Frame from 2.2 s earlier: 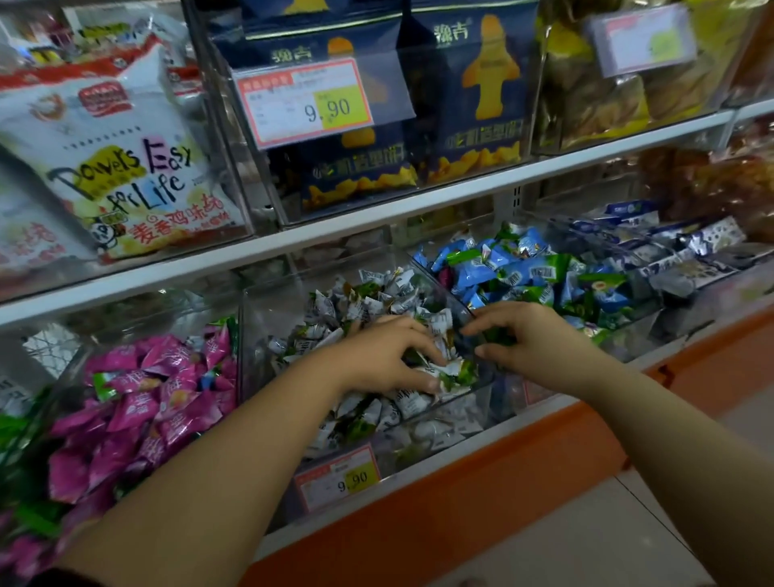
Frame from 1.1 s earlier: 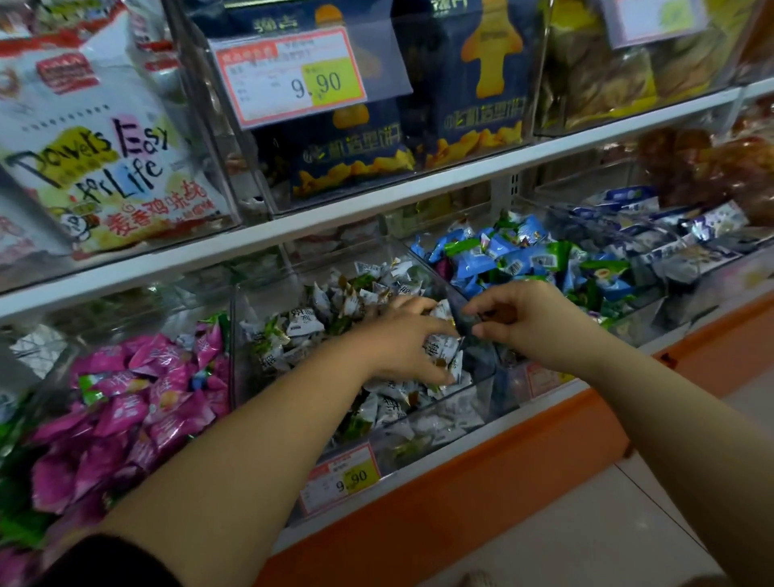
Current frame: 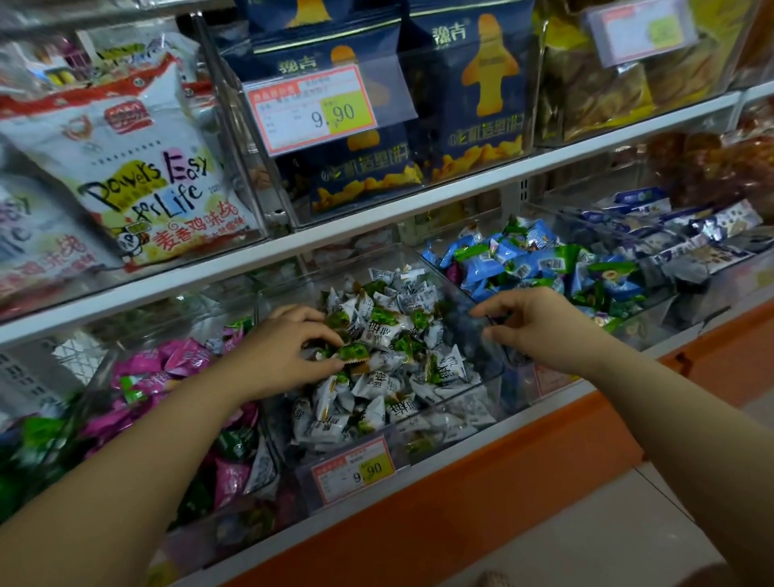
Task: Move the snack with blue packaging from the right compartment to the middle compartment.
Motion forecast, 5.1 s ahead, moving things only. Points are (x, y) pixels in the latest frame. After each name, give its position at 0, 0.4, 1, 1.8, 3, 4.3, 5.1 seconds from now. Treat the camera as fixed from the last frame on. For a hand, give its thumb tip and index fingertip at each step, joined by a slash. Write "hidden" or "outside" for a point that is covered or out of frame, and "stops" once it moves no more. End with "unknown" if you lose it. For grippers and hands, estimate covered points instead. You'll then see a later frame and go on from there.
left hand: (346, 361)/(347, 345) (427, 370)/(435, 336) (364, 339)/(370, 321) (427, 333)/(426, 312) (373, 312)/(369, 277) (299, 340)/(322, 320) (281, 359)/(296, 333)
right hand: (486, 324)/(469, 310) (481, 324)/(467, 305) (477, 307)/(459, 292) (445, 275)/(428, 266) (444, 276)/(425, 271) (385, 395)/(362, 381) (375, 320)/(355, 291)

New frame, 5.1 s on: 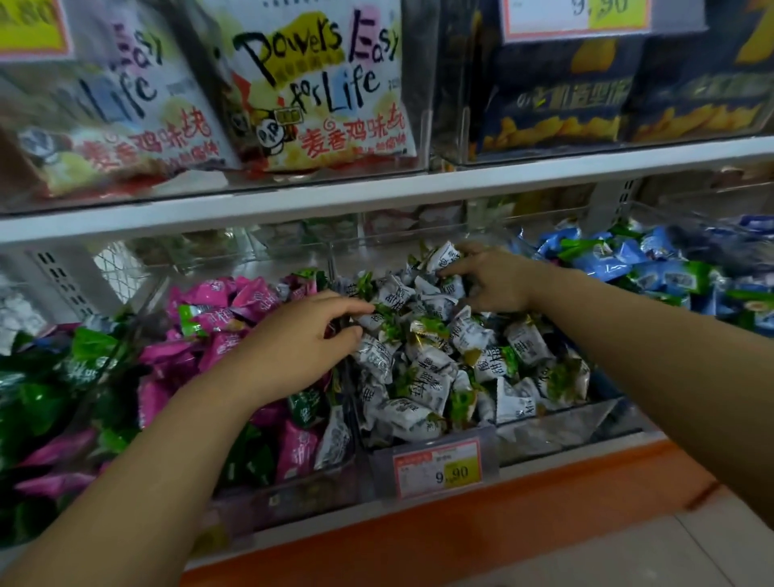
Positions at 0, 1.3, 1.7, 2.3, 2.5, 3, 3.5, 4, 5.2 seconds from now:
left hand: (366, 323)/(382, 297) (365, 322)/(379, 302) (365, 321)/(379, 299) (364, 320)/(376, 287) (366, 320)/(379, 290) (374, 391)/(408, 375) (361, 388)/(405, 373) (362, 388)/(403, 372) (333, 351)/(377, 337)
right hand: (456, 301)/(435, 264) (475, 296)/(447, 280) (409, 414)/(367, 384) (435, 346)/(412, 325) (443, 338)/(425, 342) (471, 406)/(486, 445) (479, 398)/(469, 419) (484, 332)/(465, 342) (380, 329)/(365, 339)

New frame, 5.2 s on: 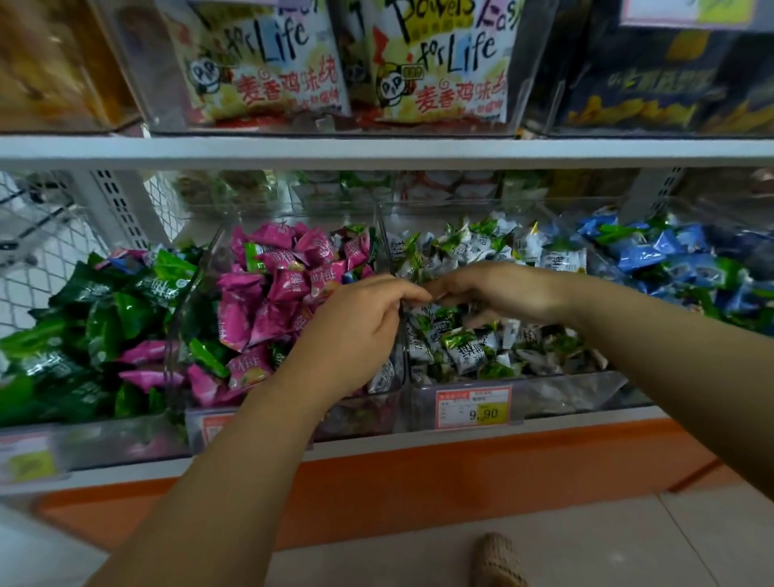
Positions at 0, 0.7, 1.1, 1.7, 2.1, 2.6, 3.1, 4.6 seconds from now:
left hand: (393, 296)/(431, 288) (400, 296)/(436, 289) (400, 291)/(435, 286) (400, 286)/(436, 279) (401, 284)/(433, 276) (390, 280)/(419, 265) (387, 275)/(414, 256) (390, 270)/(419, 261)
right hand: (432, 284)/(413, 293) (454, 335)/(436, 358) (437, 310)/(426, 318) (461, 297)/(465, 255) (484, 356)/(455, 326) (435, 285)/(423, 264) (459, 276)/(441, 261) (439, 298)/(417, 263)

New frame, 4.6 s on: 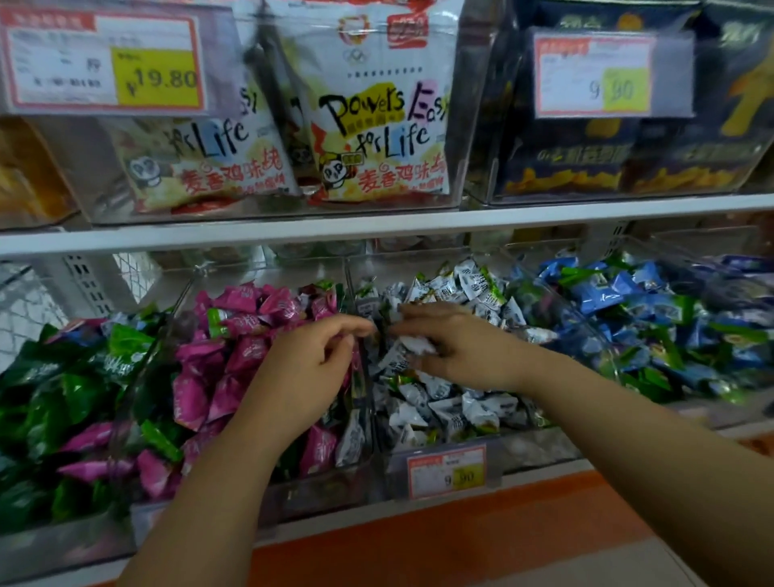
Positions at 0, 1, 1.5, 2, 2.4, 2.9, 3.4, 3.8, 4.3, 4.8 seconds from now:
left hand: (354, 332)/(382, 321) (491, 351)/(497, 340) (497, 343)/(504, 316) (506, 409)/(512, 390) (489, 392)/(506, 374) (467, 324)/(471, 325) (466, 307)/(464, 304) (511, 333)/(498, 326) (522, 356)/(523, 348) (489, 373)/(458, 321)
right hand: (407, 354)/(384, 319) (591, 347)/(575, 310) (591, 347)/(573, 311) (596, 347)/(576, 311) (589, 340)/(572, 303) (591, 340)/(570, 305) stops

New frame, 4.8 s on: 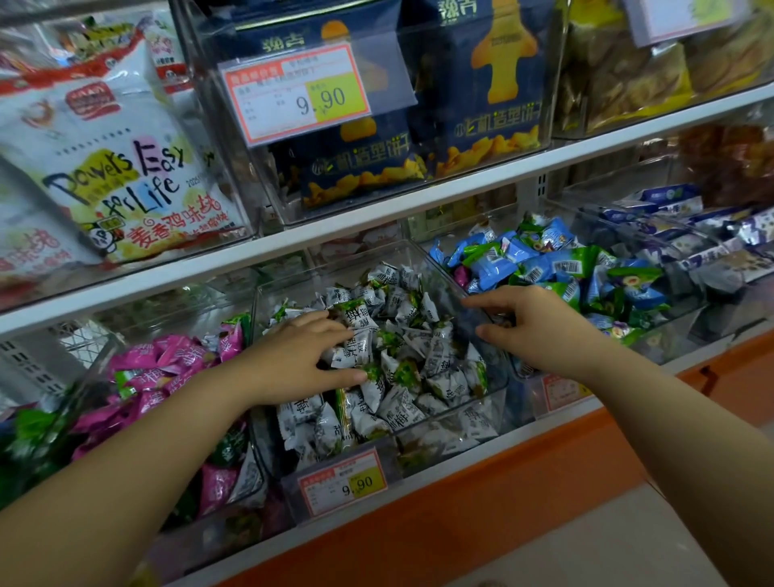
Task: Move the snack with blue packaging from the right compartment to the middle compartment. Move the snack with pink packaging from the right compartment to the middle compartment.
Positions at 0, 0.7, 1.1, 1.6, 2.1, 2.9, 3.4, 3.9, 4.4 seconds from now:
left hand: (366, 377)/(362, 326) (413, 348)/(407, 315) (431, 305)/(441, 297) (383, 302)/(398, 313) (352, 283)/(375, 290) (252, 349)/(286, 341) (248, 367)/(282, 357) (287, 353)/(314, 339) (482, 312)/(496, 286)
right hand: (473, 322)/(457, 292) (474, 323)/(457, 292) (473, 320)/(457, 290) (473, 322)/(456, 292) (472, 322)/(454, 294) (306, 400)/(297, 354) (298, 383)/(283, 343) (398, 335)/(390, 313) (509, 349)/(478, 297)

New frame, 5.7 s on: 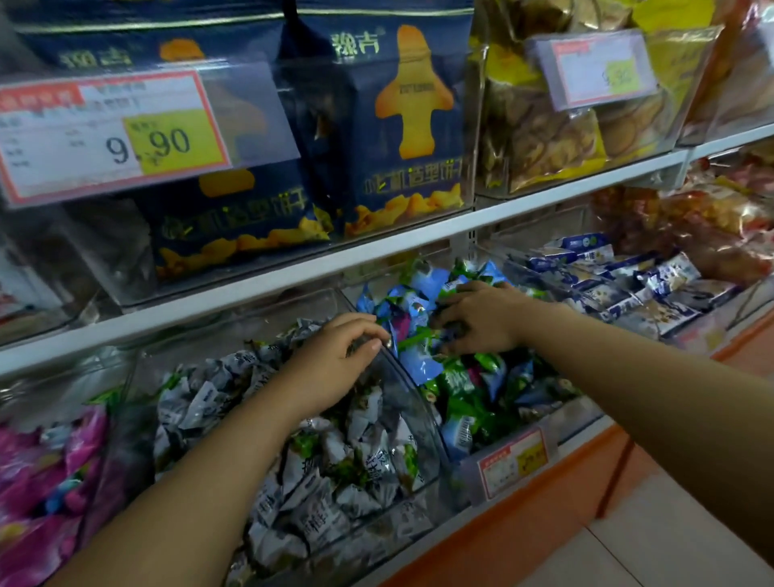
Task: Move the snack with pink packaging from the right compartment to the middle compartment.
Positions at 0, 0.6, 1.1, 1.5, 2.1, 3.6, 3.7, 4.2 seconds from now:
left hand: (382, 336)/(397, 338) (384, 339)/(389, 344) (385, 338)/(391, 344) (383, 337)/(389, 343) (384, 337)/(391, 343) (131, 459)/(157, 437) (212, 430)/(234, 411) (380, 340)/(389, 322)
right hand: (439, 350)/(428, 321) (388, 358)/(378, 345) (463, 306)/(466, 319) (390, 356)/(379, 324) (412, 324)/(407, 321) (225, 454)/(196, 435) (314, 414)/(290, 402) (418, 341)/(403, 315)

